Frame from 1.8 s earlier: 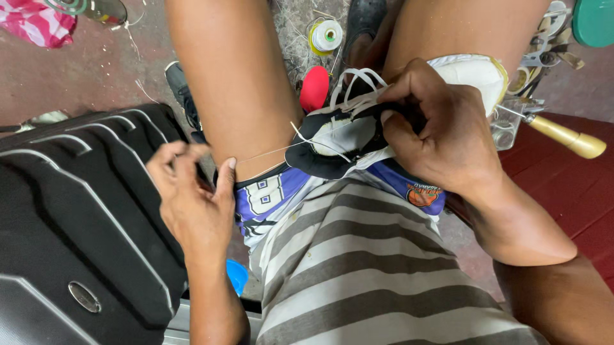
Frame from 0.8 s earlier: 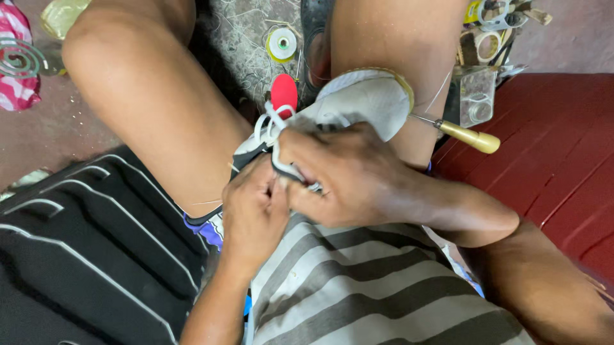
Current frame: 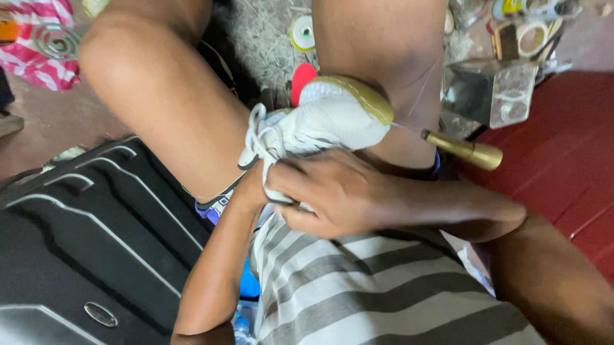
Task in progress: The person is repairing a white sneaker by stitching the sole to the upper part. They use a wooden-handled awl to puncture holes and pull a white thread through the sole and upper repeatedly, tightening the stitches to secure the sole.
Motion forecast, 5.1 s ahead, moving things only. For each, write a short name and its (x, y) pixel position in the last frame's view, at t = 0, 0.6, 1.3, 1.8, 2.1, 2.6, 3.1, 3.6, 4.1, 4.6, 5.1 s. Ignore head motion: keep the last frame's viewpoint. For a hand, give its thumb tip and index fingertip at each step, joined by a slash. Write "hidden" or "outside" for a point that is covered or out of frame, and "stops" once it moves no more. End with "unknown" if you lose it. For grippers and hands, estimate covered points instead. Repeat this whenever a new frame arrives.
white sneaker: (312, 129) (314, 121) (318, 121) (314, 132) (313, 131) (315, 133) (309, 127) (308, 118) (307, 119) (300, 119) (296, 121)
wooden-handled awl: (460, 149) (434, 115) (429, 118) (432, 126) (428, 120) (423, 123) (417, 121) (410, 114) (415, 111) (428, 106) (435, 111)
left hand: (305, 189)/(311, 172) (294, 174)/(300, 147) (292, 176)/(297, 139) (283, 192)/(293, 150) (287, 193)/(297, 145) (283, 193)/(295, 145) (286, 185)/(297, 139) (288, 161)/(298, 123) (279, 134)/(286, 113) (259, 126)/(269, 111) (248, 126)/(261, 115)
right hand: (286, 218)/(284, 194) (426, 114)/(418, 109) (437, 122)/(418, 113) (430, 136)/(417, 124) (429, 121)/(414, 111) (436, 133)/(413, 121) (424, 126)/(411, 121) (417, 121)/(413, 116) (412, 118)/(420, 114) (401, 122)/(457, 115) (401, 125)/(462, 119)

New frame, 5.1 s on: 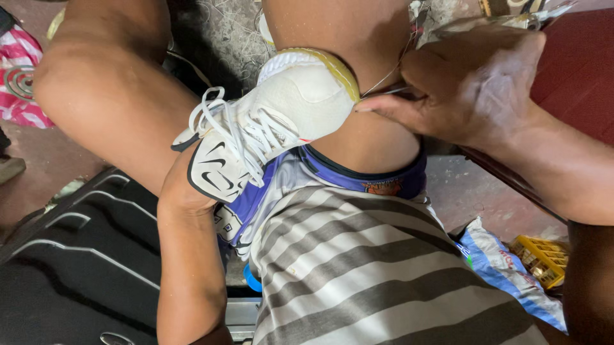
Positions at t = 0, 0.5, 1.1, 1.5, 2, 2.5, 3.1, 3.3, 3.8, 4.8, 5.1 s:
white sneaker: (269, 119) (261, 122) (269, 109) (264, 107) (266, 105) (268, 118) (251, 130) (262, 126) (239, 137) (288, 114) (283, 112)
wooden-handled awl: (403, 91) (434, 97) (427, 104) (440, 118) (440, 92) (465, 117) (451, 135) (446, 96) (489, 76) (404, 90) (401, 91)
white stitching thread: (382, 81) (376, 106) (391, 109) (400, 106) (392, 96) (407, 127) (373, 145) (379, 152) (364, 143) (372, 113) (173, 176)
left hand: (218, 135)/(232, 119) (205, 201)/(192, 211) (361, 127)/(373, 97) (358, 133)/(359, 112) (351, 132)/(342, 94) (390, 145)/(398, 68) (377, 145)/(374, 88) (379, 153)/(378, 100) (377, 154)/(348, 84) (222, 169)/(223, 168) (154, 181)/(150, 217)
right hand: (373, 109)/(440, 92) (400, 122)/(467, 106) (386, 131)/(451, 113) (394, 179)/(403, 113) (393, 109)/(406, 102) (402, 143)/(410, 126) (381, 147)/(390, 126) (400, 91)/(407, 74) (470, 71)/(470, 55) (341, 119)/(378, 49) (348, 108)/(378, 49)

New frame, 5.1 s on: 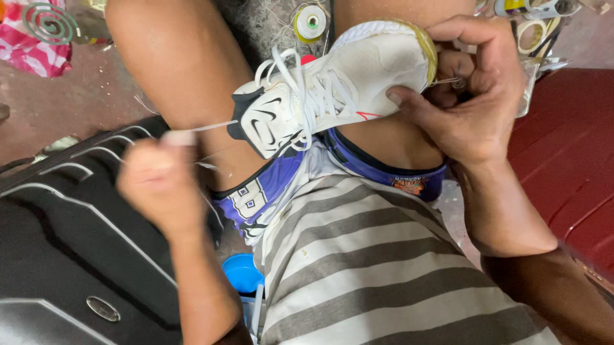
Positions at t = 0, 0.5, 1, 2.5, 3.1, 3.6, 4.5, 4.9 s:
white sneaker: (336, 86) (339, 80) (333, 88) (325, 97) (330, 91) (342, 98) (333, 128) (333, 132)
wooden-handled awl: (459, 84) (459, 81) (444, 89) (393, 121) (461, 104) (443, 94) (521, 85) (557, 81)
white stitching thread: (211, 127) (221, 124) (193, 131) (206, 135) (206, 125) (210, 146) (208, 155) (234, 143)
left hand: (183, 131)/(169, 168) (208, 151)/(214, 136) (257, 128)/(252, 130) (255, 145)/(241, 162) (260, 153)/(263, 122) (286, 128)/(318, 87) (252, 153)/(312, 106) (252, 138)/(309, 100)
right hand: (400, 95)/(448, 40) (402, 86)/(454, 38) (388, 103)/(440, 37) (361, 85)/(391, 93) (430, 93)/(432, 80) (442, 83)/(412, 49) (440, 66)/(391, 61) (482, 92)/(489, 64)

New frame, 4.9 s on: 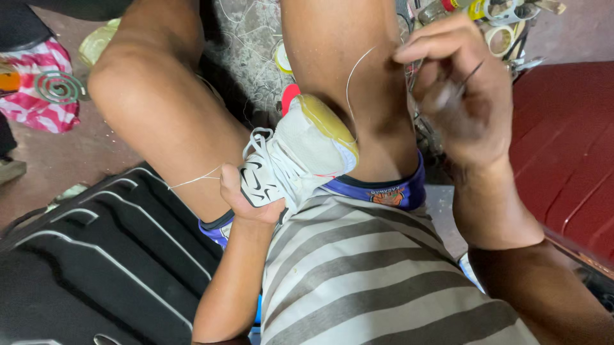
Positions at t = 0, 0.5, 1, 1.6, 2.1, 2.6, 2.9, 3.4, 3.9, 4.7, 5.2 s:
white sneaker: (297, 153) (300, 144) (323, 122) (319, 134) (315, 137) (329, 134) (342, 131) (346, 127) (342, 127) (316, 143) (307, 140)
wooden-handled awl: (459, 91) (402, 118) (404, 125) (420, 134) (406, 142) (410, 141) (422, 134) (409, 127) (396, 120) (387, 108) (408, 115)
left hand: (221, 171)/(273, 128) (242, 183)/(264, 182) (355, 140)/(304, 65) (342, 150)/(307, 89) (341, 151)/(305, 86) (352, 148)/(324, 81) (360, 138)/(338, 83) (374, 129)/(349, 84) (372, 132)/(348, 89) (269, 170)/(253, 146) (259, 156)/(247, 148)
right hand: (398, 108)/(404, 82) (337, 144)/(334, 77) (351, 141)/(336, 72) (382, 142)/(369, 124) (380, 140)/(353, 126) (397, 141)/(369, 115) (419, 141)/(394, 113) (433, 135)/(402, 114) (399, 113)/(413, 113) (403, 107)/(394, 97) (354, 159)/(371, 126)

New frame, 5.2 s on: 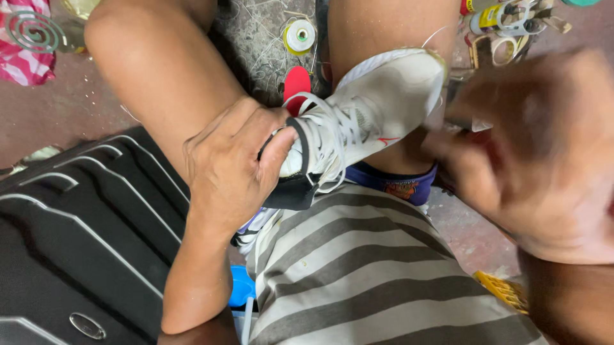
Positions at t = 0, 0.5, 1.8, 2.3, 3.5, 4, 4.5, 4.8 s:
white sneaker: (350, 120) (350, 117) (355, 105) (357, 111) (347, 104) (333, 114) (356, 128) (343, 124)
wooden-handled awl: (479, 103) (526, 113) (526, 113) (526, 113) (526, 113) (526, 113) (470, 126) (448, 131)
white stitching thread: (434, 36) (263, 147) (243, 110) (271, 141) (307, 178) (426, 41) stops
left hand: (294, 131)/(282, 120) (253, 134)/(242, 95) (233, 176)/(194, 190) (271, 119)/(277, 101) (325, 173)/(315, 128) (305, 154)/(316, 139) (304, 136)/(330, 126) (279, 149)/(315, 111)
right hand: (405, 145)/(433, 111) (359, 113)/(373, 107) (366, 97)/(382, 98) (372, 103)/(385, 103) (330, 139)/(346, 136) (316, 170)/(315, 149) (424, 160)/(439, 90) (393, 148)/(413, 75)

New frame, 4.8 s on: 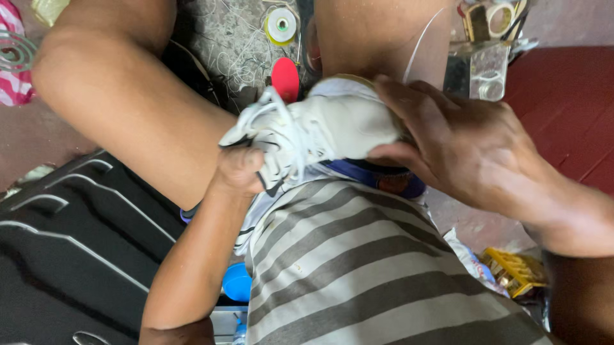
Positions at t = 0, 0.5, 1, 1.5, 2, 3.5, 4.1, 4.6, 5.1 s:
white sneaker: (317, 129) (299, 123) (292, 125) (293, 115) (294, 113) (293, 113) (287, 121) (298, 121) (298, 121)
wooden-handled awl: (430, 129) (399, 136) (397, 133) (439, 121) (439, 121) (439, 121) (439, 121) (421, 122) (405, 118)
white stitching thread: (418, 40) (418, 40) (418, 40) (418, 40) (234, 180) (383, 40) stops
left hand: (254, 160)/(291, 115) (246, 151)/(279, 115) (244, 157)/(273, 115) (197, 142)/(273, 101) (170, 233)/(180, 210) (278, 160)/(273, 146) (273, 180)/(267, 136) (269, 173)/(276, 123) (274, 174)/(285, 125)
right hand: (369, 152)/(380, 75) (387, 146)/(397, 132) (380, 130)/(392, 124) (297, 246)/(325, 177) (306, 131)/(315, 123) (275, 181)/(276, 163) (306, 202)/(314, 148) (418, 123)/(407, 107) (409, 125)/(391, 108)

